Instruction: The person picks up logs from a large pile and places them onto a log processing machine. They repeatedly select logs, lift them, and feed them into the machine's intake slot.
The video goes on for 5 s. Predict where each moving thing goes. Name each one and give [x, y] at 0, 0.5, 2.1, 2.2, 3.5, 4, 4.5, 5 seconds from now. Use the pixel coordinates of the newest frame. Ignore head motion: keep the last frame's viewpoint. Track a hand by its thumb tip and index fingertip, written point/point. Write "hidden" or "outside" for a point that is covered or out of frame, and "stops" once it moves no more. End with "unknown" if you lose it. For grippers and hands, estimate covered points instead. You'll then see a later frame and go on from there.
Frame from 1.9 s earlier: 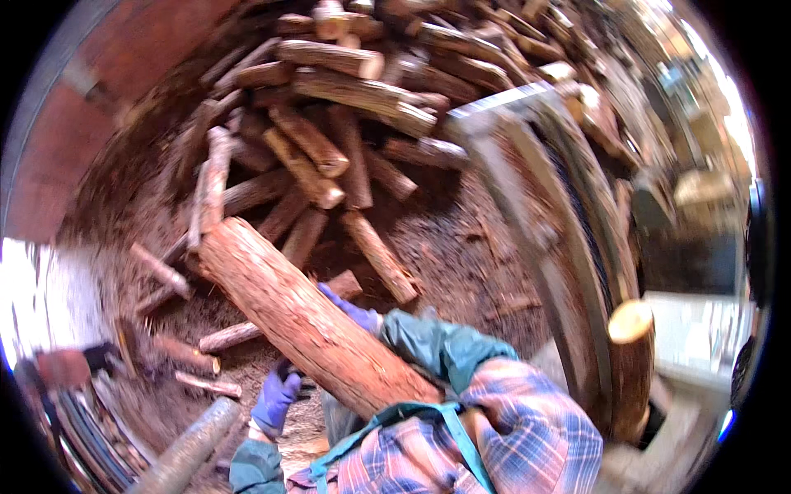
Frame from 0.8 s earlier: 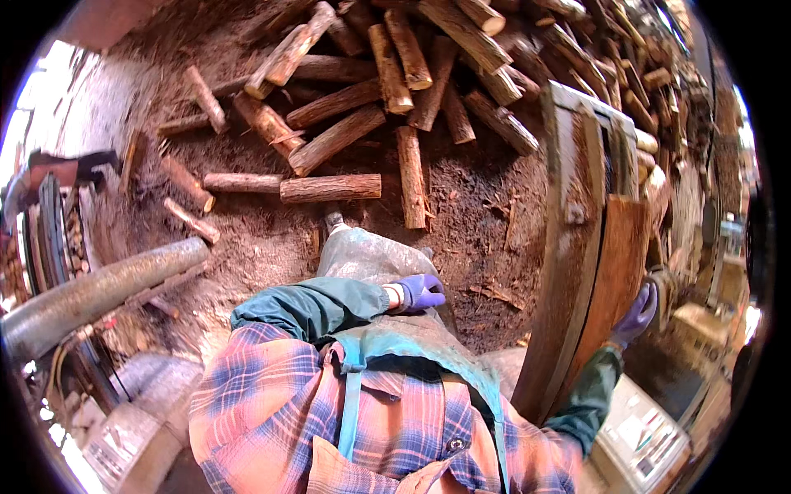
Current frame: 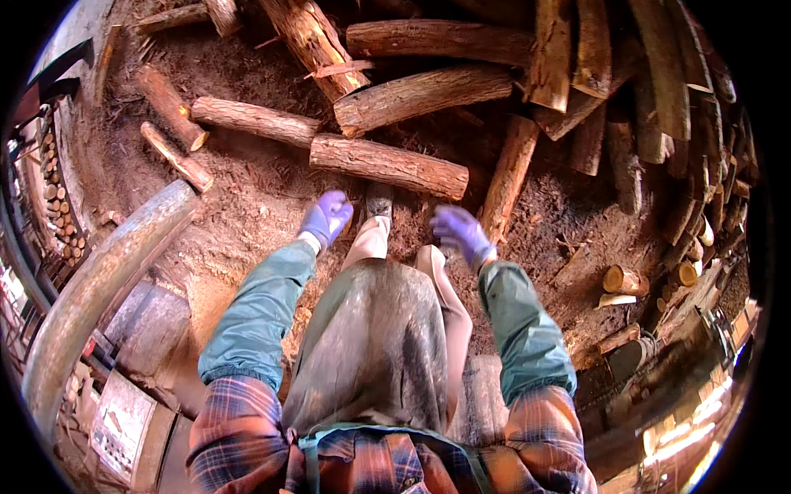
brown furrowed bark log: [423, 96] [431, 92] [657, 446] [657, 437] hidden hidden [583, 464] [583, 464]
reddish furrowed bark log: [388, 165] [388, 165] [388, 165] [388, 165] [388, 165] [360, 207] [377, 271] [562, 443]
left hand: [351, 207]/[343, 195] [411, 76]/[395, 69] outside outside [404, 197]/[391, 191] [350, 225]/[345, 214] [364, 299]/[349, 247] [481, 468]/[500, 442]
right hand: [445, 208]/[437, 207] [435, 115]/[424, 106] [642, 471]/[663, 450] [641, 464]/[661, 446] [454, 154]/[462, 156] [390, 242]/[387, 249] [382, 292]/[355, 281] [552, 419]/[529, 408]

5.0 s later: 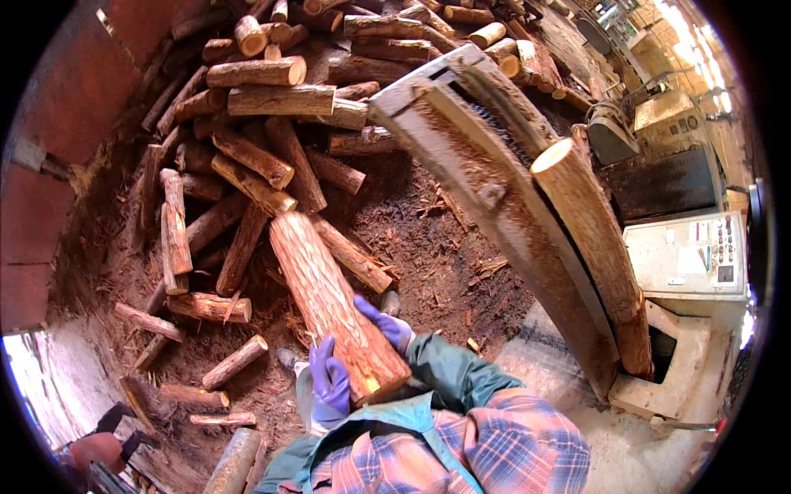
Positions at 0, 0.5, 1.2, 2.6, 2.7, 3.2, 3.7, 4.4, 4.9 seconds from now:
reddish furrowed bark log: [336, 303] [501, 69] [536, 111] [569, 133] [575, 141] [585, 177] [590, 187] [591, 156] [538, 174]
left hand: [343, 360]/[330, 339] [541, 275]/[557, 246] [504, 82]/[511, 73] [550, 131]/[549, 116] [553, 133]/[552, 118] [570, 149]/[568, 135] [571, 162]/[570, 149] [559, 168]/[565, 155] [551, 215]/[551, 208]
right hand: [366, 300]/[338, 314] [521, 113]/[519, 66] [476, 181]/[475, 164] [505, 110]/[496, 106] [546, 151]/[540, 146] [624, 260]/[619, 256] [624, 271]/[624, 273] [618, 254]/[624, 252] [511, 83]/[508, 75]

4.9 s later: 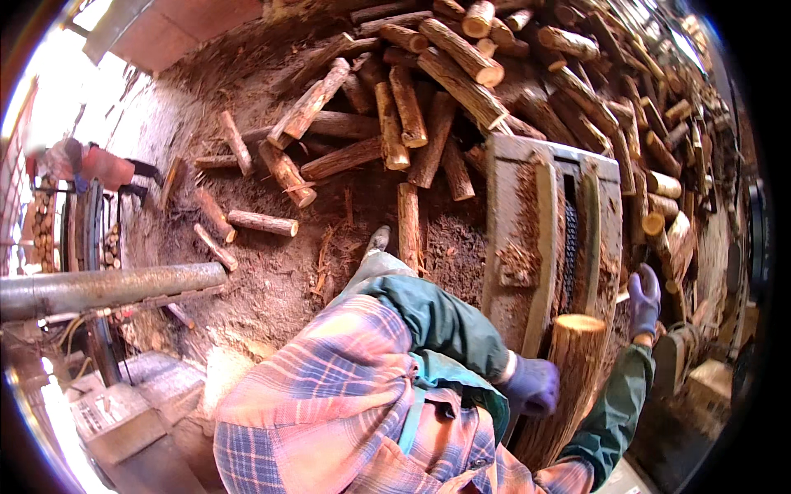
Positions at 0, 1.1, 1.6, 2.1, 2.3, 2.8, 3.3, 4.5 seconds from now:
orange log with patchy bark: [408, 107] [408, 99] [368, 113] [353, 132] [399, 101] [571, 321] outside outside
yellowish stripped log: [391, 123] [391, 123] [391, 123] [391, 123] [391, 123] [391, 123] [391, 123] [363, 106]
left hand: [533, 408]/[538, 405] [292, 182]/[293, 184] [354, 103]/[368, 116] [355, 103]/[363, 107] [382, 84]/[402, 91] [440, 333]/[462, 336] [375, 257]/[383, 256] [364, 125]/[354, 129]
right hand: [635, 276]/[641, 266] [407, 118]/[421, 122] [374, 102]/[364, 112] [352, 107]/[378, 120] [387, 92]/[425, 93] [557, 345]/[603, 326] [515, 257]/[544, 247] [388, 133]/[379, 139]

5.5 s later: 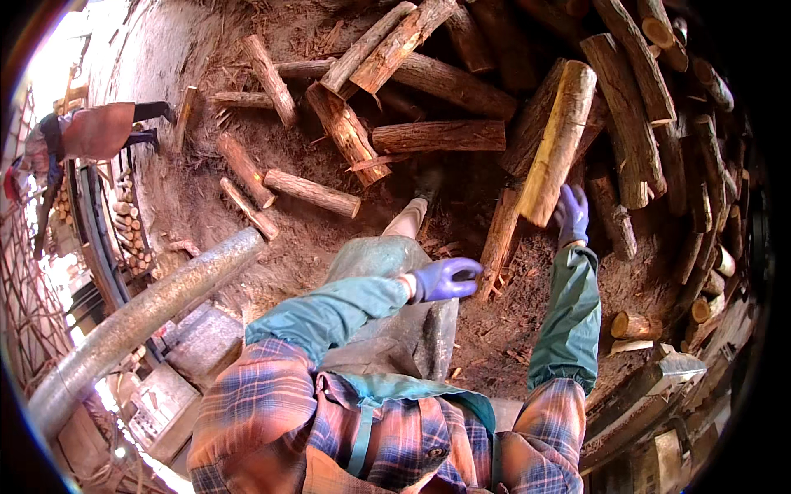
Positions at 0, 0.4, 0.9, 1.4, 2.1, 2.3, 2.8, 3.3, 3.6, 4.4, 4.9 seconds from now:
yellowish stripped log: [556, 142] [502, 118] stops
orange log with flaky bark: [403, 43] [403, 43] [404, 46] [425, 91] [555, 411] outside [597, 460] [540, 489] stops
long red-brown bark log: [439, 136] [439, 136] [439, 136] [439, 136] [439, 136] [439, 136] [439, 136] [439, 136] [439, 136] [450, 164] [469, 288]
left hand: [473, 286]/[480, 265] [379, 166]/[374, 154] [393, 83]/[376, 70] [418, 85]/[437, 105] [491, 403]/[511, 348] outside [438, 435]/[448, 428] [424, 260]/[425, 250] [407, 121]/[404, 119] [437, 179]/[429, 180] [420, 322]/[401, 285]
right hand: [562, 188]/[571, 187] [454, 181]/[456, 183] [400, 69]/[410, 71] [419, 168]/[406, 175] [551, 414]/[573, 353] outside/[618, 482] [569, 476]/[591, 477] [460, 352]/[468, 348] [436, 168]/[441, 170] [466, 166]/[443, 168] [479, 291]/[465, 271]

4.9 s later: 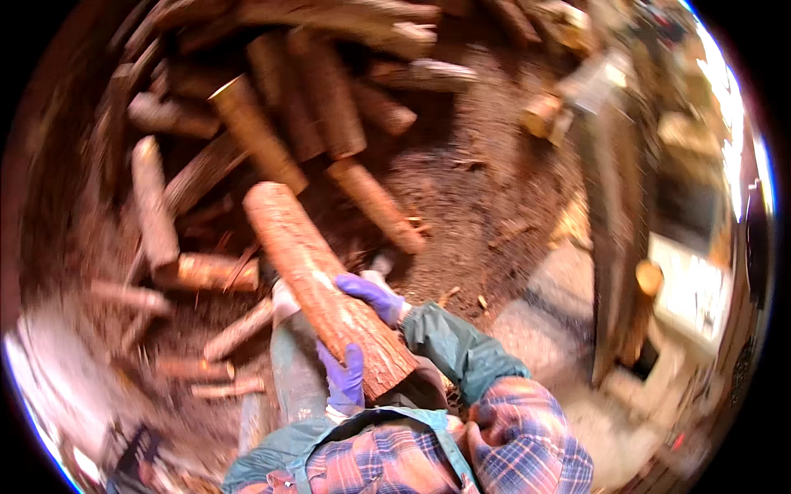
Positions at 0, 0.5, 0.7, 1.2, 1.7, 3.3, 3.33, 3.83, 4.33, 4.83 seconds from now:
long red-brown bark log: [328, 290] [731, 278] [704, 259] [603, 312] [603, 312] [603, 312] [603, 312] hidden hidden hidden
thick orange log with peeling bark: [210, 272] [210, 272] [210, 272] [210, 272] [210, 272] [322, 311] [321, 306] [615, 147] [588, 123] [625, 279]
left hand: [349, 343]/[317, 332] [598, 362]/[613, 342] [554, 357]/[558, 338] [439, 328]/[431, 311] [257, 285]/[255, 288] [362, 378]/[322, 355] [365, 381]/[323, 351] [618, 345]/[632, 290] [472, 360]/[474, 341] [244, 307]/[244, 291]
right hand: [338, 282]/[323, 277] [689, 263]/[694, 197] [645, 241]/[664, 206] [602, 256]/[615, 242] [287, 271]/[294, 263] [320, 300]/[310, 295] [323, 297]/[308, 295] [719, 248]/[711, 168] [647, 193]/[647, 180] [241, 240]/[238, 218]

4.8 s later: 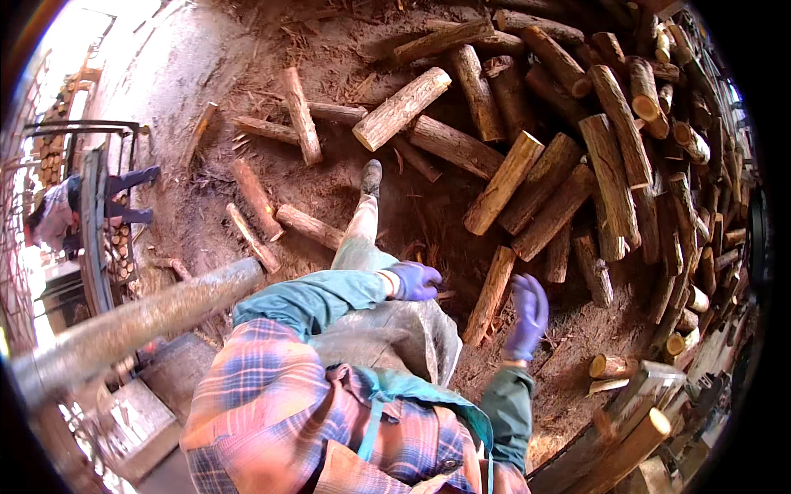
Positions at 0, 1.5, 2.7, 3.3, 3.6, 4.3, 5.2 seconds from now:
pale gray-brown bark log: [402, 109] [443, 120] [627, 340] [662, 429] [632, 442] [683, 314] hidden
left hand: [435, 292]/[438, 281] [431, 126]/[442, 137] [594, 372]/[602, 304] [516, 458]/[521, 457] [502, 396]/[502, 389] [441, 162]/[440, 161] [488, 196]/[485, 201]
right hand: [527, 294]/[531, 279] [453, 102]/[458, 114] [635, 341]/[623, 310] [654, 443]/[657, 435] [622, 482]/[627, 476] [517, 171]/[510, 170] [516, 157]/[524, 153]

